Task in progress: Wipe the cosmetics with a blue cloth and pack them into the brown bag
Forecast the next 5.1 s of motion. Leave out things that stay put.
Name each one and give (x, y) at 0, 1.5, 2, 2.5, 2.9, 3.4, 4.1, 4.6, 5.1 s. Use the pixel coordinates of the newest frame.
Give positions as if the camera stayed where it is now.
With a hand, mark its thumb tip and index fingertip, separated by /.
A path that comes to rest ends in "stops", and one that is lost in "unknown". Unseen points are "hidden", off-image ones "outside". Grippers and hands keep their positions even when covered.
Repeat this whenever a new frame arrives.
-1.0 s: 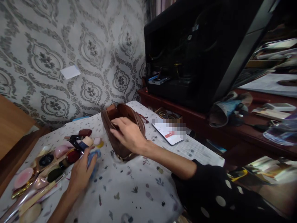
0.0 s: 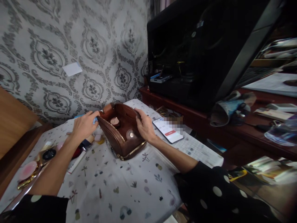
blue cloth: (95, 120) (94, 128) (96, 128) (95, 127) (95, 147) (92, 150) (96, 142) (95, 153) (91, 161)
small yellow-lidded jar: (101, 139) (101, 139) (101, 139) (101, 139) (101, 139) (101, 139) (101, 142) (100, 145) (97, 152)
left hand: (95, 120)/(98, 117) (96, 127)/(99, 117) (97, 127)/(100, 116) (97, 127)/(101, 115) (96, 147)/(98, 142) (91, 154)/(95, 145) (94, 144)/(97, 135) (92, 149)/(96, 144) (91, 155)/(94, 152)
right hand: (137, 117)/(133, 109) (111, 125)/(116, 116) unknown

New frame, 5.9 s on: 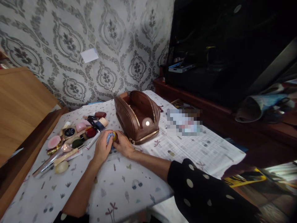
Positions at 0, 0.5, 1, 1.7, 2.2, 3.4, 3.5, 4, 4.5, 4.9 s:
blue cloth: (110, 138) (110, 137) (96, 131) (91, 133) (92, 134) (97, 139) (97, 137) (108, 138) stops
small yellow-lidded jar: (114, 136) (115, 136) (110, 134) (111, 129) stops
red jar with gold lid: (91, 133) (91, 133) hidden hidden (95, 136) (106, 142) (106, 142) (110, 142) stops
left hand: (112, 136)/(114, 134) (111, 136)/(114, 134) (96, 133)/(96, 127) (91, 135)/(90, 126) (91, 134)/(93, 129) (96, 139)/(96, 137) (95, 138)/(96, 135) (108, 137)/(110, 134) stops
right hand: (114, 142)/(111, 134) (114, 141)/(111, 133) (112, 142)/(112, 128) (112, 144)/(109, 134) (112, 144)/(108, 136) (107, 149)/(107, 136) (107, 149)/(106, 136) (108, 147)/(108, 141) stops

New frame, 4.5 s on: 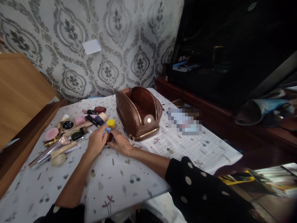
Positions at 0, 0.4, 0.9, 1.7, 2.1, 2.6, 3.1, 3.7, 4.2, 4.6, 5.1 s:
blue cloth: (107, 131) (107, 131) (106, 132) (105, 135) (103, 138) (109, 141) (102, 136) (107, 137) (100, 138) (104, 142) (100, 145)
left hand: (105, 131)/(109, 127) (106, 131)/(109, 128) (106, 132)/(107, 130) (104, 135)/(105, 135) (101, 136)/(102, 139) (108, 139)/(111, 139) (102, 134)/(105, 134) (105, 136)/(109, 133) (100, 132)/(102, 136) (104, 134)/(103, 142) (108, 138)/(105, 144)
right hand: (107, 143)/(106, 135) (108, 143)/(106, 135) (108, 144)/(108, 134) (106, 144)/(106, 133) (107, 144)/(107, 134) (109, 144)/(107, 135) (107, 146)/(106, 137) (107, 144)/(109, 129) (105, 150)/(103, 132) (109, 140)/(111, 129) (110, 141)/(110, 129)

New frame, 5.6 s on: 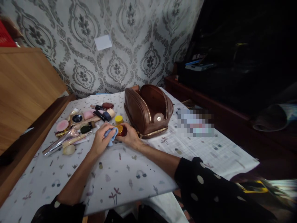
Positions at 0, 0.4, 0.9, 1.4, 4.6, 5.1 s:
blue cloth: (111, 136) (108, 142) (110, 143) (113, 144) (141, 124) (141, 124)
red jar with gold lid: (122, 130) (116, 131) (114, 137) (125, 125) hidden hidden
left hand: (114, 130)/(115, 130) (110, 123)/(113, 128) unknown
right hand: (115, 138)/(118, 127) (111, 140)/(115, 126) (110, 150)/(112, 128) (119, 136)/(122, 114) unknown

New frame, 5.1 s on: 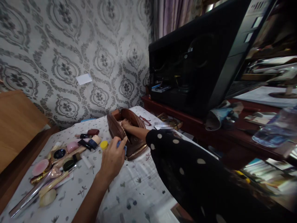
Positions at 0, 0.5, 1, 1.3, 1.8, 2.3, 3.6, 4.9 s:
blue cloth: (122, 147) (121, 148) (120, 153) (98, 149) (92, 151) (87, 152) (90, 172) (99, 171)
beige bottle with navy cap: (94, 142) (94, 142) (94, 142) (94, 142) (95, 141) (98, 143) (97, 158) (101, 156)
left hand: (121, 146)/(126, 137) (119, 147)/(126, 138) (120, 152)/(122, 137) (97, 151)/(99, 144) (95, 142)/(98, 138) (84, 143)/(87, 138) (98, 158)/(98, 153) (101, 159)/(96, 149)
right hand: (114, 121)/(118, 117) (132, 108)/(128, 106) (122, 153)/(117, 152) (106, 157)/(102, 155) (105, 158)/(103, 155) (105, 160)/(102, 155) (97, 170)/(100, 151) (99, 166)/(103, 152)

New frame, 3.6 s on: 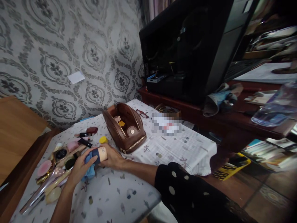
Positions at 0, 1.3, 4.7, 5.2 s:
blue cloth: (90, 168) (99, 166) (95, 175) (98, 175)
left hand: (97, 154)/(96, 150) (99, 155)/(95, 146) (92, 153)/(97, 157) (94, 153)/(100, 154)

